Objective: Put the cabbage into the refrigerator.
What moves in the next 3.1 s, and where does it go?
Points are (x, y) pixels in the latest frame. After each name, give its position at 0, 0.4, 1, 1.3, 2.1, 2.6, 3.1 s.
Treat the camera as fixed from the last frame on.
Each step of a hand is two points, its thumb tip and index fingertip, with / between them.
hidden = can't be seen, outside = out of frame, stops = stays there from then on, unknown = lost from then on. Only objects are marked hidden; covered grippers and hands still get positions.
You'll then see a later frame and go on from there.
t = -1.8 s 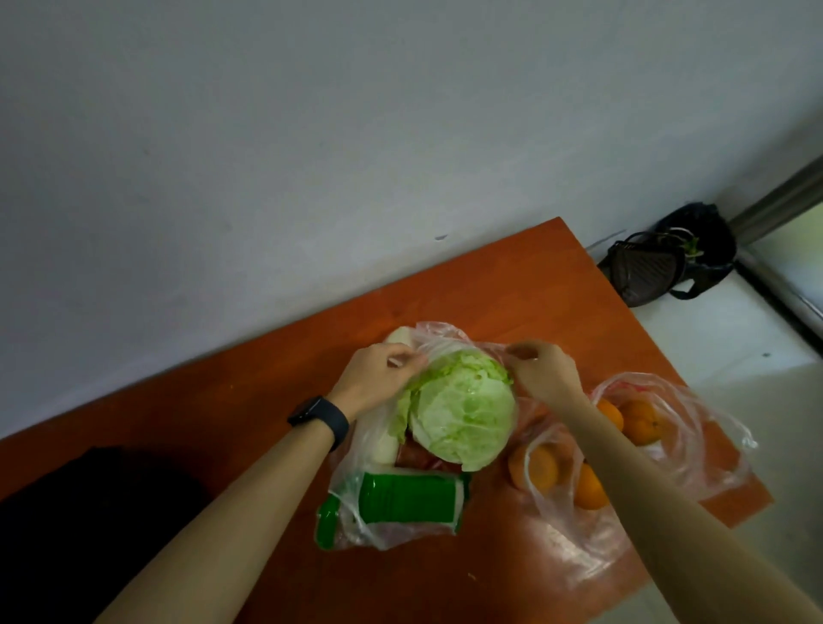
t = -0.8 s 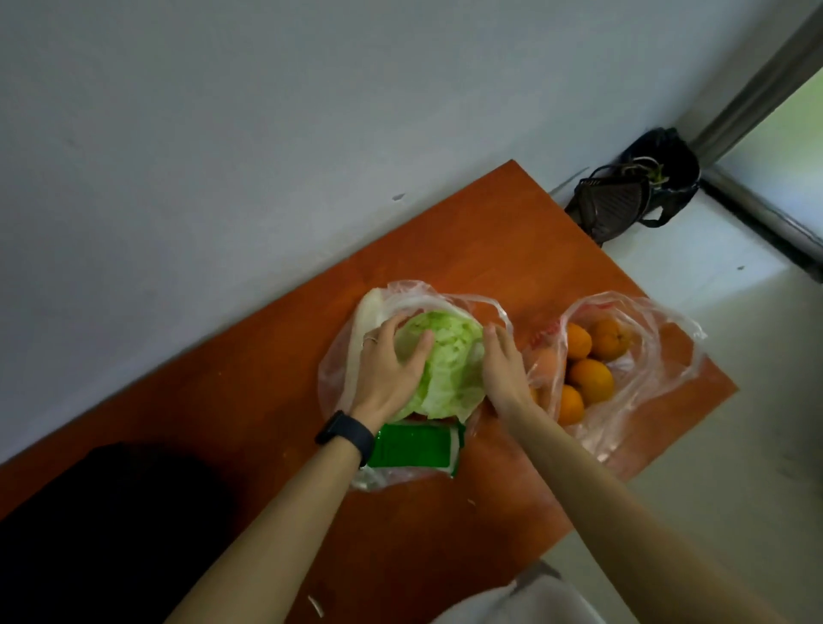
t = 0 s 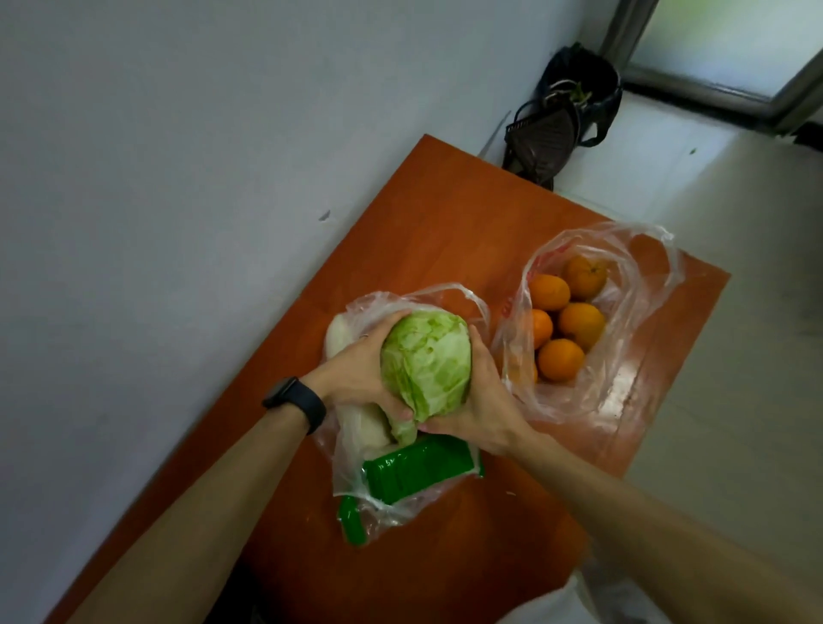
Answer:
green cabbage: (427, 364) (432, 345) outside hidden hidden hidden hidden
left hand: (412, 421)/(410, 313) (420, 404)/(411, 278) unknown
right hand: (413, 427)/(470, 322) (424, 420)/(475, 289) unknown

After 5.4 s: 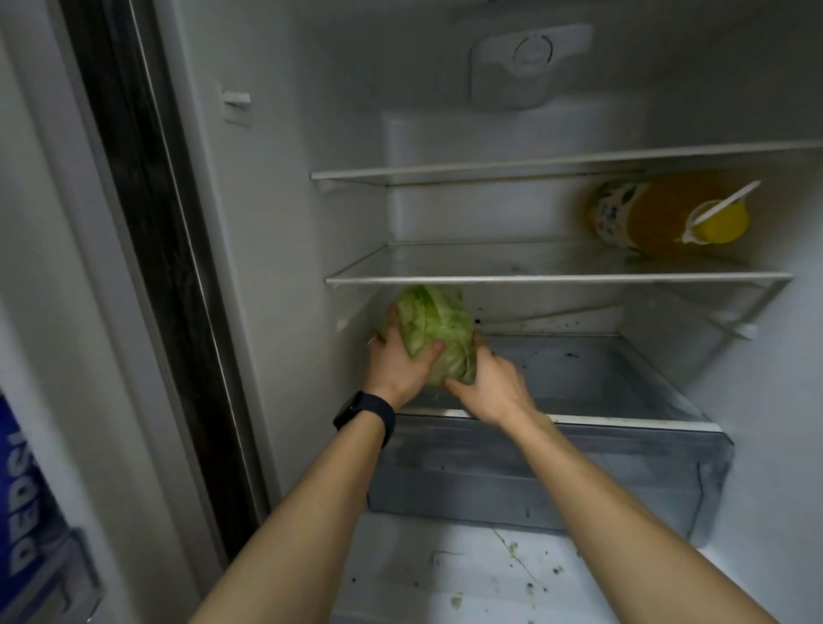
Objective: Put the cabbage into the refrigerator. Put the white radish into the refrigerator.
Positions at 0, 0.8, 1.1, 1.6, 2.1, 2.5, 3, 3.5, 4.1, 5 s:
green cabbage: (435, 333) (422, 347) stops
left hand: (442, 343)/(397, 307) outside unknown
right hand: (443, 382)/(473, 345) outside unknown

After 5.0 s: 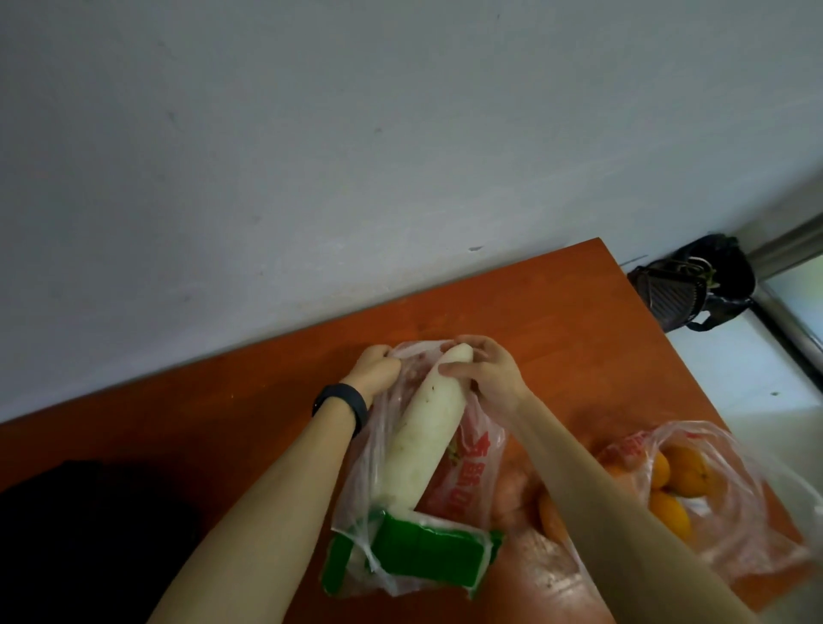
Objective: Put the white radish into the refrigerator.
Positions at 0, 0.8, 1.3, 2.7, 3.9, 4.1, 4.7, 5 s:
long white radish: (426, 428) (429, 489) (553, 472) hidden hidden hidden hidden hidden
clear plastic vegetable bag with red print: (428, 457) (414, 480) (424, 515) hidden hidden hidden hidden hidden
left hand: (395, 366)/(404, 372) (421, 400)/(422, 364) (439, 418)/(426, 357) unknown
right hand: (438, 373)/(448, 348) (439, 446)/(465, 404) (610, 426)/(651, 385) unknown

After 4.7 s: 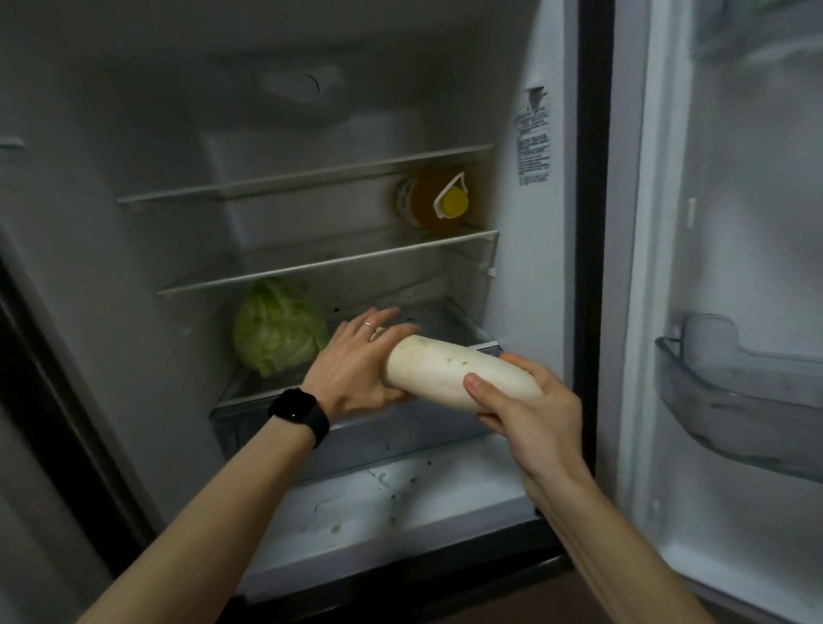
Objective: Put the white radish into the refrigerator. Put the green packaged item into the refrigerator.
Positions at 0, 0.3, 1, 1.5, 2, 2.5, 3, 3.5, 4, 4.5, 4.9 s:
long white radish: (444, 372) (418, 323) (392, 315) (390, 315) (398, 318) stops
left hand: (416, 394)/(417, 323) (383, 351)/(369, 319) (376, 352)/(360, 336) (375, 353)/(360, 339) (360, 401)/(349, 366) outside unknown
right hand: (468, 382)/(495, 355) (431, 327)/(457, 310) (429, 314)/(442, 297) (430, 326)/(440, 303) (434, 422)/(427, 405) outside unknown

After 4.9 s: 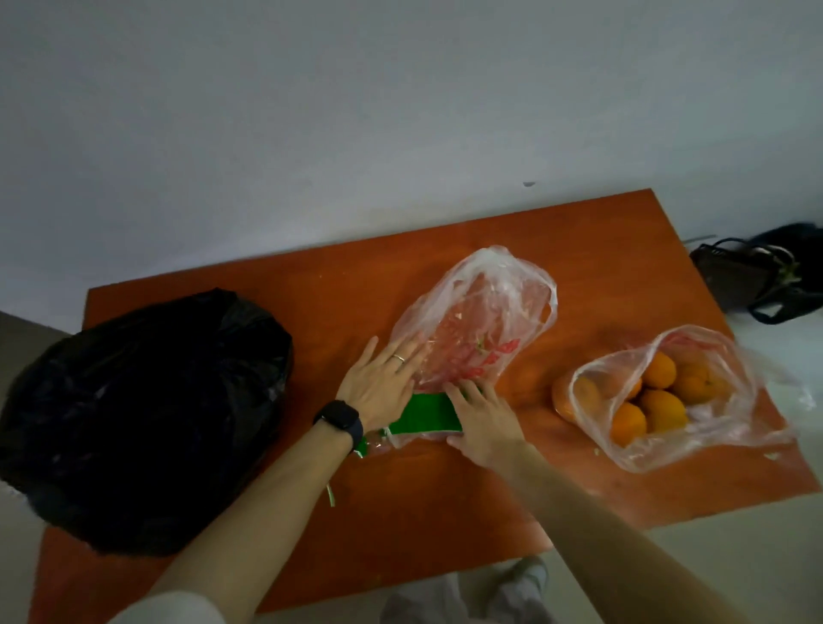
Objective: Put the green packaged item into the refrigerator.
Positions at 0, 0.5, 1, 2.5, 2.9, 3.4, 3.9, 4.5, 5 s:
green plastic food package: (423, 414) (432, 415) (516, 426) hidden hidden hidden hidden hidden hidden
clear plastic vegetable bag with red print: (471, 328) (457, 328) (452, 331) hidden hidden hidden hidden hidden hidden
right hand: (445, 439)/(445, 380) (455, 448)/(464, 393) (508, 468)/(544, 423) unknown

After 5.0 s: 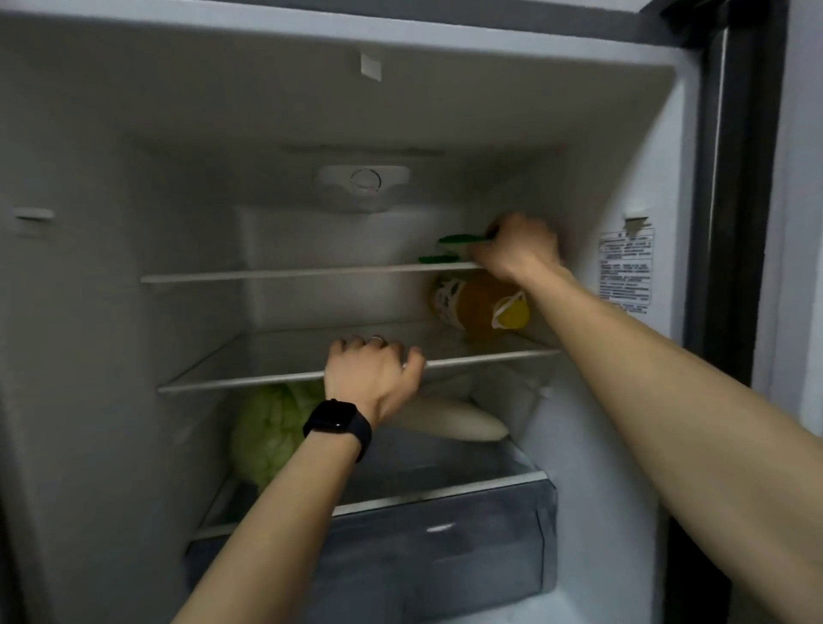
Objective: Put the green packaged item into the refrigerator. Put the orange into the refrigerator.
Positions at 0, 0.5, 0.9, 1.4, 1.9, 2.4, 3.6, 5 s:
green plastic food package: (468, 246) (461, 251) (459, 252) (490, 249) (490, 249) hidden hidden hidden
left hand: (413, 350)/(396, 366) (414, 347)/(396, 365) (412, 347)/(395, 369) (414, 380)/(405, 345) outside unknown
right hand: (466, 245)/(492, 238) (484, 243)/(482, 244) (478, 238)/(480, 237) (503, 366)/(494, 334) outside unknown

